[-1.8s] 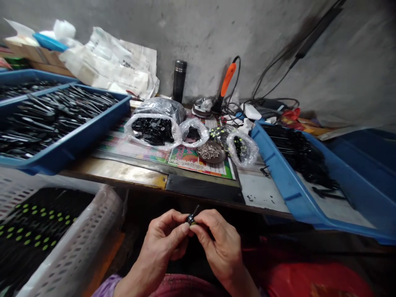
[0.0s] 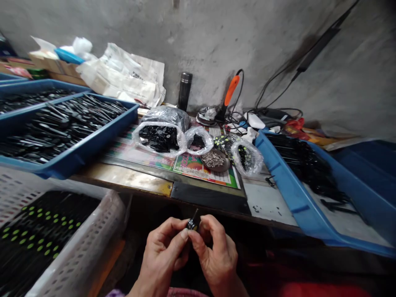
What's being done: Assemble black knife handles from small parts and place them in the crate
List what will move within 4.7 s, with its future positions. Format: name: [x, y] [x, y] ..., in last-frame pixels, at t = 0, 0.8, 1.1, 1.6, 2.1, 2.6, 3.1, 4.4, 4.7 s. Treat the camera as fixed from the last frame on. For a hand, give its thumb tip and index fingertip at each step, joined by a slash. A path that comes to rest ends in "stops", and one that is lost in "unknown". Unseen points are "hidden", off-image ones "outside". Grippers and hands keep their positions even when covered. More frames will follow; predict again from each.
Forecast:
left hand: [193, 229]/[190, 231] [190, 230]/[188, 231] [188, 230]/[188, 232] [193, 235]/[191, 243] [191, 231]/[191, 234] stops
right hand: [194, 233]/[199, 222] [192, 232]/[195, 226] [189, 233]/[193, 226] [186, 235]/[204, 223] [194, 234]/[195, 230] [191, 234]/[194, 227] [189, 239]/[191, 226] [191, 229]/[192, 228] [192, 233]/[202, 204]

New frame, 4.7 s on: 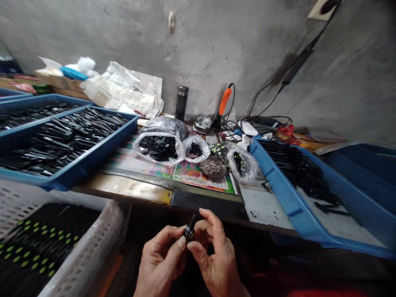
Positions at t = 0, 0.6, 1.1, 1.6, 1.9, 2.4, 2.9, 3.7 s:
left hand: [189, 238]/[189, 240] [194, 240]/[191, 240] [193, 243]/[192, 242] [192, 246]/[192, 244] [191, 243]/[190, 241] [190, 240]/[189, 240] stops
right hand: [192, 239]/[200, 211] [199, 226]/[203, 207] [199, 229]/[203, 208] [195, 235]/[202, 210] [193, 235]/[201, 230] [193, 236]/[193, 243] [192, 231]/[193, 242] [190, 231]/[193, 246]

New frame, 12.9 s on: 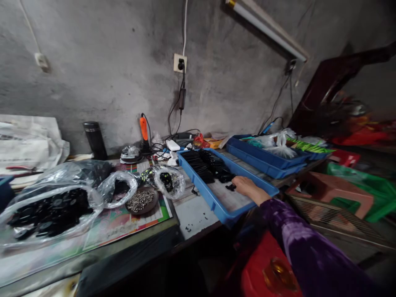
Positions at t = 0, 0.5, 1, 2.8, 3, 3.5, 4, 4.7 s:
black plastic handle body: hidden hidden [227, 178] hidden [166, 237] [144, 267] outside outside
slim black handle insert: hidden hidden [41, 257] [118, 197] [126, 224] [120, 283] outside outside
right hand: [231, 182]/[234, 186] [234, 177]/[235, 188] [221, 177]/[222, 175] unknown

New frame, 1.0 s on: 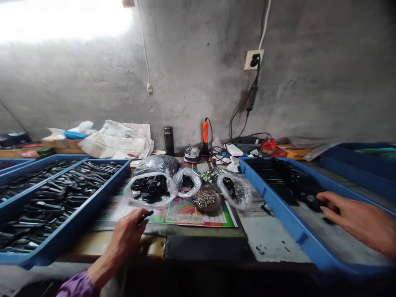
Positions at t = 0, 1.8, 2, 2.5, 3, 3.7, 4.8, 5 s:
black plastic handle body: [331, 208] hidden [240, 247] [219, 264] [207, 285] outside outside outside
slim black handle insert: [147, 215] [188, 190] [197, 216] [200, 266] [189, 277] [188, 286] stops
left hand: [146, 218]/[150, 215] [190, 193]/[189, 198] [200, 220]/[199, 226] [216, 276]/[204, 276] [204, 286]/[197, 284] [195, 296]/outside [194, 295]/[196, 294] outside/[196, 296]

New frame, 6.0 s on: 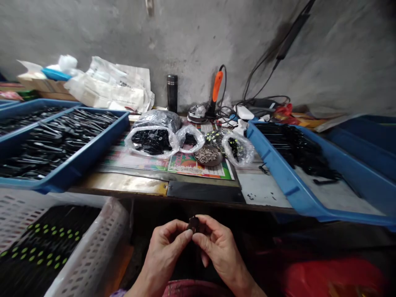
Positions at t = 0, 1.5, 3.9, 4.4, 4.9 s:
black plastic handle body: [194, 224] [191, 226] hidden hidden [141, 208]
right hand: [191, 233]/[188, 225] [190, 227]/[190, 231] [171, 148]/[169, 148] [167, 141]/[167, 139] [162, 162]/[160, 162]

